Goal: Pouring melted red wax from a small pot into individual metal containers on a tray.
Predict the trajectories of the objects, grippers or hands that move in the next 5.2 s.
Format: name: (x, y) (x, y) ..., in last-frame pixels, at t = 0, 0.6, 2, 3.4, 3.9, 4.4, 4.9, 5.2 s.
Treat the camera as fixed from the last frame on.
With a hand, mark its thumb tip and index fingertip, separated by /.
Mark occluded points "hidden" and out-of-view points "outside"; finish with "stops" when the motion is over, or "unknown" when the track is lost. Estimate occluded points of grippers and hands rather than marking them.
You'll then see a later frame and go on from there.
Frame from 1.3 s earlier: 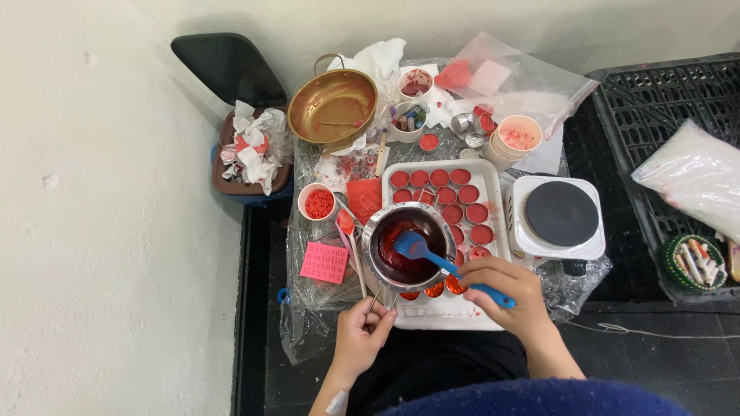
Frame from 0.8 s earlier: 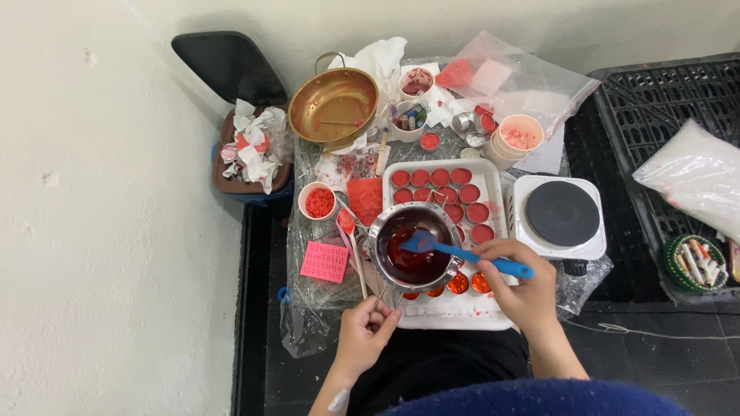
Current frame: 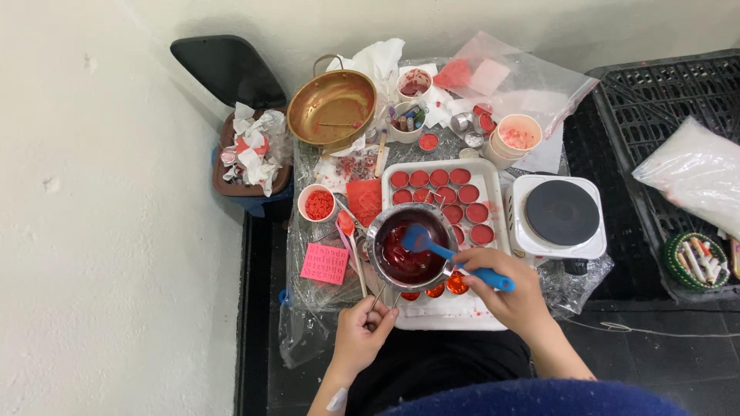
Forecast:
small steel melting pot: (412, 246) (413, 248) (412, 248) (413, 246) (415, 248) (425, 256) (418, 252) (413, 251)
blue silicone spatula: (456, 258) (456, 256) (463, 257) (462, 266) (476, 255) (465, 267) (466, 263) (451, 269)
right hand: (464, 278)/(468, 268) (468, 266)/(469, 263) (476, 265)/(475, 262) (480, 265)/(478, 267) (488, 254)/(482, 250) (477, 261)/(473, 262) (479, 257)/(473, 257) (453, 276)/(454, 271)

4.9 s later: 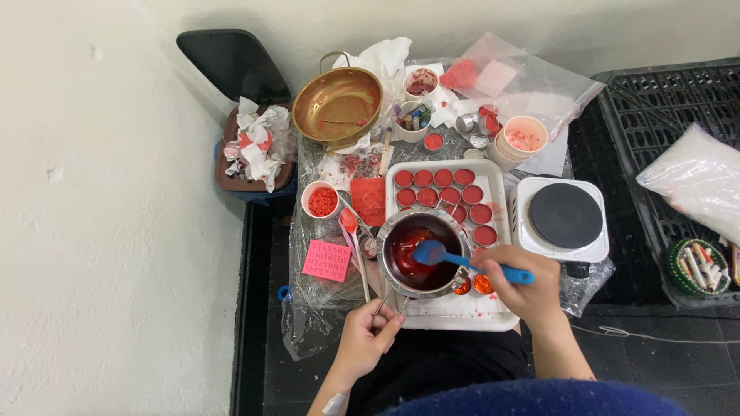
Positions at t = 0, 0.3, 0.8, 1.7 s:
small steel melting pot: (423, 252) (418, 252) (400, 225) (392, 213)
blue silicone spatula: (473, 265) (458, 271) (442, 242) (444, 225)
left hand: (402, 318)/(392, 325) (400, 318)/(390, 324) (388, 291)/(379, 302) (383, 280)/(378, 287)
right hand: (486, 259)/(480, 258) (459, 277)/(461, 272) (440, 254)/(442, 249) (439, 220)/(447, 225)

